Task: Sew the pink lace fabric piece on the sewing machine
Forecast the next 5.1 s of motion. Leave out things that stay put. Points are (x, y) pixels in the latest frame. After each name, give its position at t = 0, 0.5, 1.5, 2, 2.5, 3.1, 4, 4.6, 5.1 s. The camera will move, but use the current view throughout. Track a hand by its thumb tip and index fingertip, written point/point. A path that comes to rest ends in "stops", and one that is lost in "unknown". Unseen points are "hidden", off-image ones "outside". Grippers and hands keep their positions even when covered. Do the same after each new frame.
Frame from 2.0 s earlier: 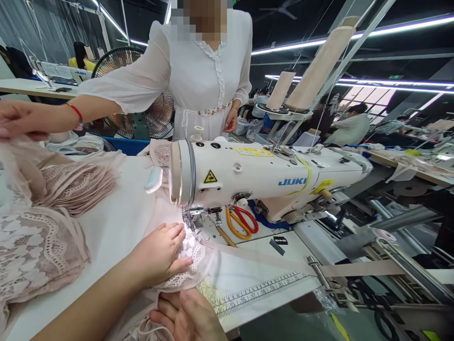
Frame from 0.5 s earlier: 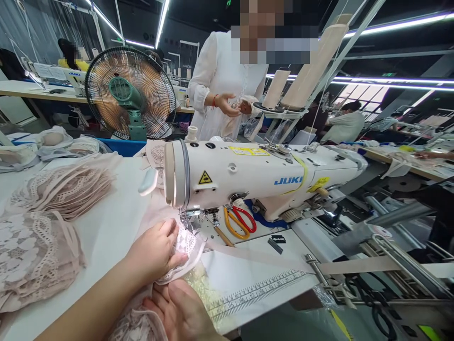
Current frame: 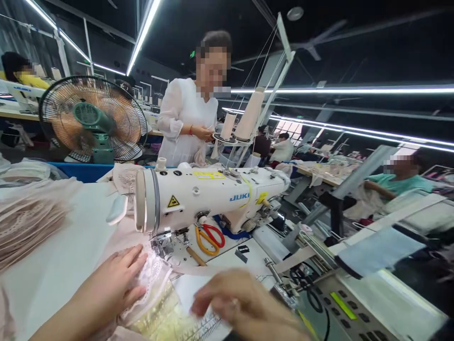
pink lace fabric piece: (135, 279) (132, 277) outside outside outside (125, 336) (122, 327) (118, 310) (133, 317)
left hand: (136, 283)/(146, 257) (143, 288)/(143, 302) (133, 305)/(136, 314) (146, 311)/(154, 302) (151, 301)/(159, 286) (143, 277)/(152, 270) (130, 265)/(148, 255) (134, 249)/(126, 269) (134, 281)/(144, 276)
right hand: (205, 300)/(186, 300) (220, 158)/(221, 171) (187, 296)/(178, 286) (170, 305)/(168, 301) (164, 295)/(169, 293) (158, 277)/(160, 271) (174, 320)/(176, 314) (148, 325)/(148, 285) (159, 312)/(152, 292)

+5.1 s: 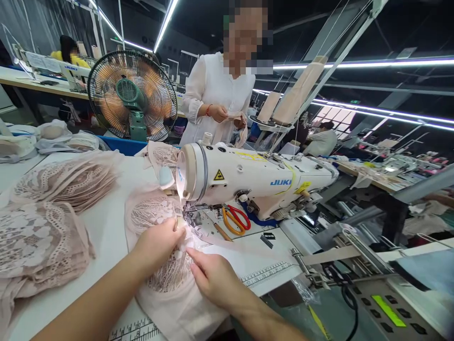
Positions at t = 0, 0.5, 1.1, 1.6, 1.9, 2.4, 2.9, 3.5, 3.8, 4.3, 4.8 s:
pink lace fabric piece: (170, 265) (172, 261) (175, 258) (180, 258) (180, 248) (178, 241) (174, 233) (172, 232) (172, 230) (171, 221) (165, 213)
right hand: (192, 267)/(184, 251) (195, 256)/(187, 245) (196, 249)/(188, 241) (193, 246)/(187, 240) (192, 247)/(189, 233) (199, 254)/(194, 250) (198, 252)/(187, 228) (203, 258)/(190, 243) (198, 252)/(188, 240) (214, 281)/(205, 278) (204, 270)/(194, 258)

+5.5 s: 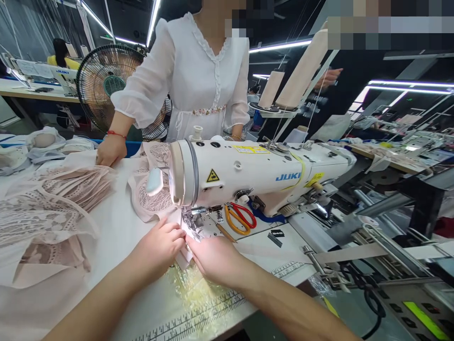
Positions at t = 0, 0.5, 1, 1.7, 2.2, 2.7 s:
right hand: (198, 259)/(188, 240) (187, 264)/(181, 263) (194, 260)/(191, 251) (188, 260)/(189, 234) (181, 256)/(190, 241) (183, 259)/(190, 235)

